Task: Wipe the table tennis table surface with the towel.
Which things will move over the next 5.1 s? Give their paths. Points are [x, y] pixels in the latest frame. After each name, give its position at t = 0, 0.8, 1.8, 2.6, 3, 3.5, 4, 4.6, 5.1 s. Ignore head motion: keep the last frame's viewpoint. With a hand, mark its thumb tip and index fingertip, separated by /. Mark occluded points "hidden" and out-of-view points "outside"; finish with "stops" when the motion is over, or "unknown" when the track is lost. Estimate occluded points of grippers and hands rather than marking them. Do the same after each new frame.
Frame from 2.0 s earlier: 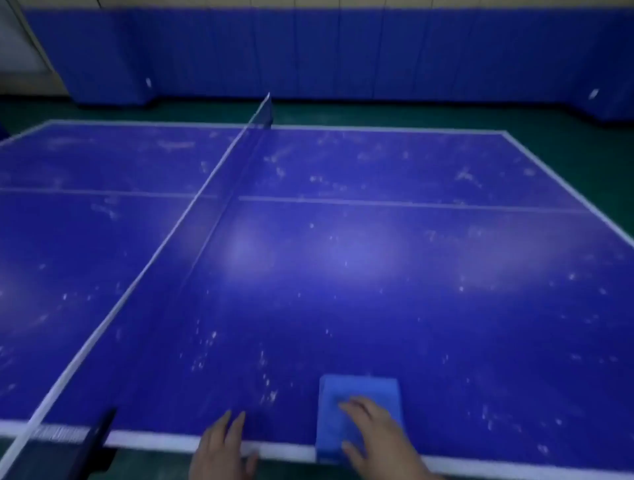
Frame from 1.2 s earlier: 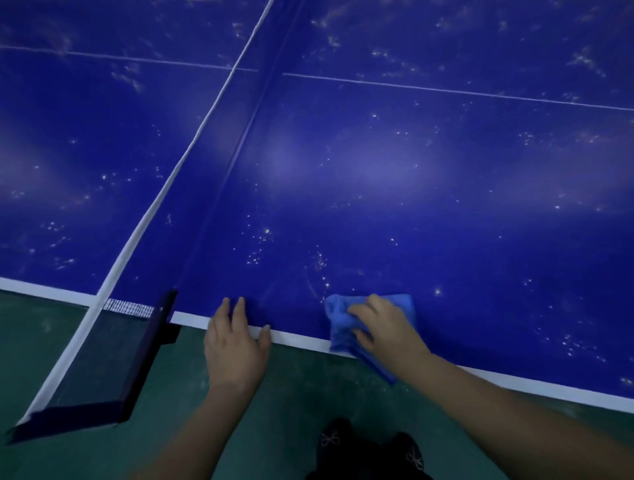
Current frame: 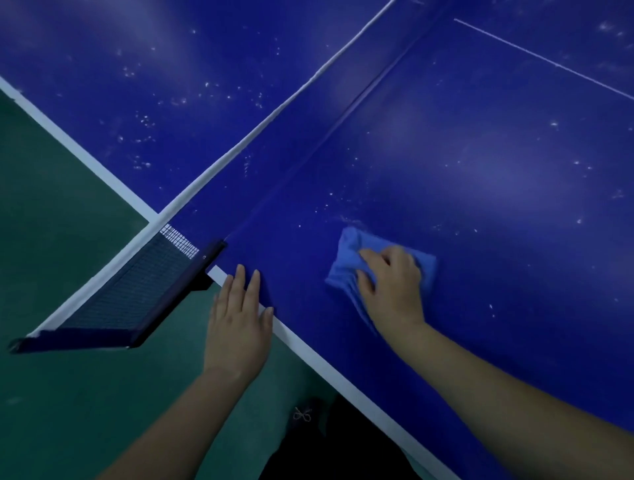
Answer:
blue towel: [379, 269] [363, 188] [413, 174] [433, 209] [410, 252] [482, 291] [539, 378] [486, 370] [384, 305]
left hand: [266, 304]/[250, 269] [276, 287]/[256, 256] [287, 258]/[270, 231] stops
right hand: [364, 278]/[365, 256] [350, 183]/[352, 178] [400, 167]/[410, 156] [420, 201]/[426, 191] [394, 249]/[398, 235] [466, 282]/[476, 273] [523, 363]/[541, 363] [467, 360]/[476, 351] [369, 304]/[370, 289]

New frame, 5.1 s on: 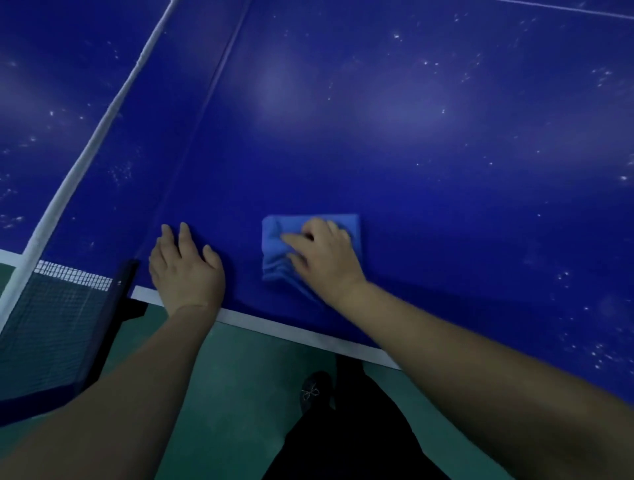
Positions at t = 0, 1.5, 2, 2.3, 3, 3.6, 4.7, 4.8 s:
blue towel: [310, 249] [395, 98] [374, 87] [363, 73] [301, 75] [292, 30] [353, 0] [392, 18]
left hand: [203, 249]/[178, 228] [274, 162]/[258, 142] [273, 162]/[259, 143] [274, 162]/[261, 144] [265, 116]/[257, 100] stops
right hand: [296, 255]/[292, 241] [383, 91]/[389, 80] [361, 77]/[366, 67] [350, 65]/[353, 52] [289, 70]/[286, 59] [280, 21]/[278, 14] outside [385, 1]/[394, 4]

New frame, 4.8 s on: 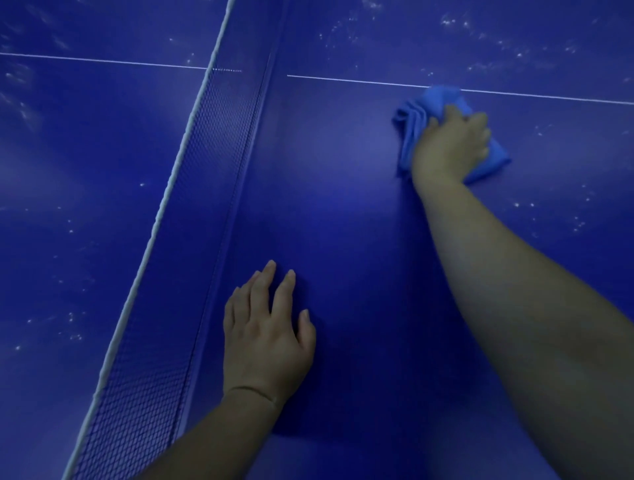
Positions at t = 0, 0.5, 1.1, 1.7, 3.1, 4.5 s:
blue towel: [448, 136] [500, 215] [466, 253] [558, 304] outside [608, 154]
left hand: [300, 311]/[283, 278] [301, 312]/[284, 277] [297, 311]/[282, 277] [298, 310]/[281, 275] [430, 313]/[409, 276] [439, 316]/[407, 281]
right hand: [441, 119]/[448, 117] [484, 203]/[495, 189] [452, 250]/[451, 229] [541, 292]/[553, 272] outside [604, 142]/[606, 135]

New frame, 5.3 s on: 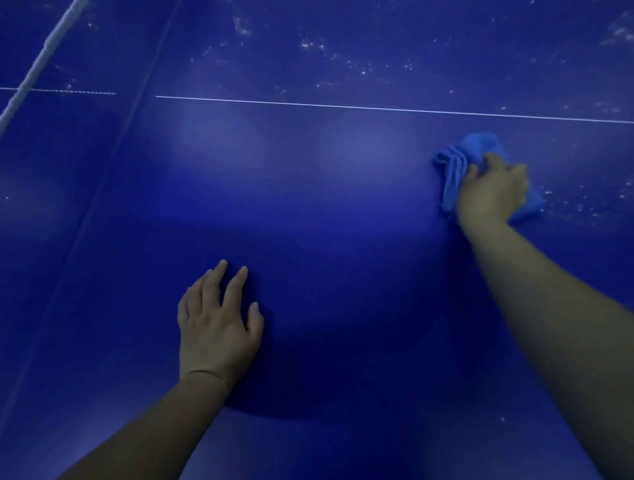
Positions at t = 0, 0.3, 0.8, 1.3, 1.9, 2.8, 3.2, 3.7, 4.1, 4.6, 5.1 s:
blue towel: [485, 179] [411, 228] [468, 265] [498, 331] [499, 449] outside outside outside outside outside outside
left hand: [252, 303]/[238, 274] [252, 304]/[237, 272] [250, 303]/[237, 272] [251, 302]/[238, 270] [307, 438]/[300, 390] [302, 428]/[298, 384] [303, 427]/[299, 384] [312, 435]/[308, 393] outside/[420, 473] outside/[416, 471] outside/[415, 472]
right hand: [478, 167]/[489, 158] [398, 224]/[401, 205] [453, 259]/[462, 240] [483, 325]/[495, 306] [482, 441]/[495, 417] outside/[515, 462] outside outside outside outside outside

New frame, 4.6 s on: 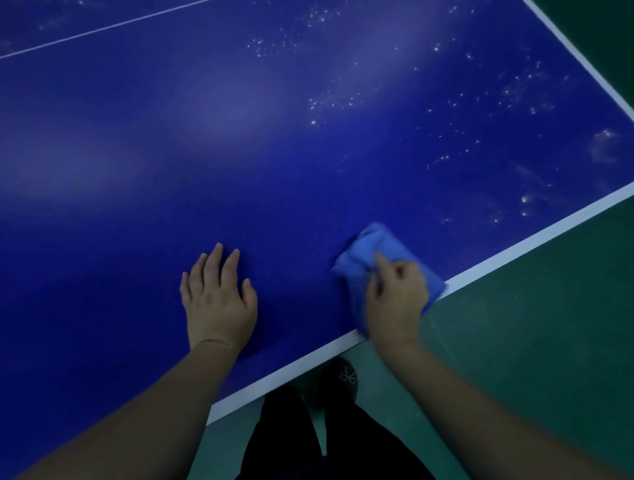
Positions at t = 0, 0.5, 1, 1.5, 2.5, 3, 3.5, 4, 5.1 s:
blue towel: [387, 277] [360, 295] [404, 259] [414, 224] [324, 144] [320, 111] [348, 68] [340, 47] [258, 20]
left hand: [243, 282]/[230, 255] [242, 281]/[229, 255] [241, 281]/[230, 254] [252, 254]/[235, 236] [252, 250]/[227, 236] [252, 250]/[227, 236] [239, 165]/[214, 149] [238, 148]/[214, 137] [238, 146]/[214, 139]
right hand: [377, 277]/[378, 257] [352, 301]/[349, 282] [388, 254]/[400, 238] [404, 222]/[410, 207] [317, 148]/[310, 135] [311, 111]/[305, 98] [339, 66]/[339, 53] [332, 43]/[336, 30] [247, 16]/[242, 8]

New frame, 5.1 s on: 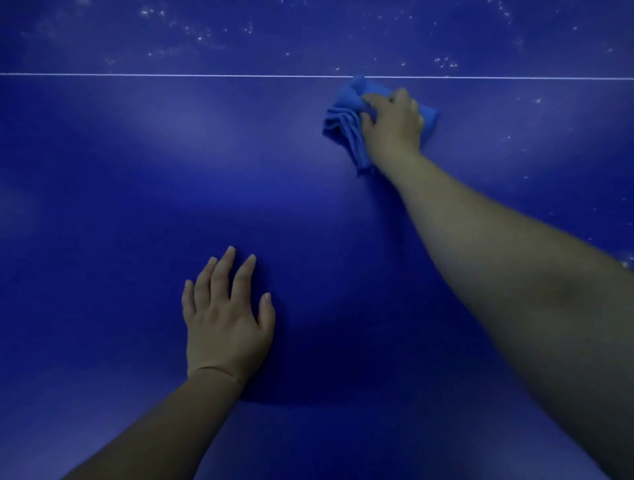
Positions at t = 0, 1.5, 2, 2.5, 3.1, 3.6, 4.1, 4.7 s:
blue towel: [377, 121] [492, 242] [508, 282] [478, 281] [502, 327] [526, 339] [523, 358] [462, 355]
right hand: [365, 114]/[366, 100] [482, 237]/[489, 218] [492, 273]/[510, 257] [464, 272]/[464, 247] [479, 308]/[483, 282] [475, 313]/[516, 281] [478, 335]/[511, 307] [420, 347]/[430, 315]

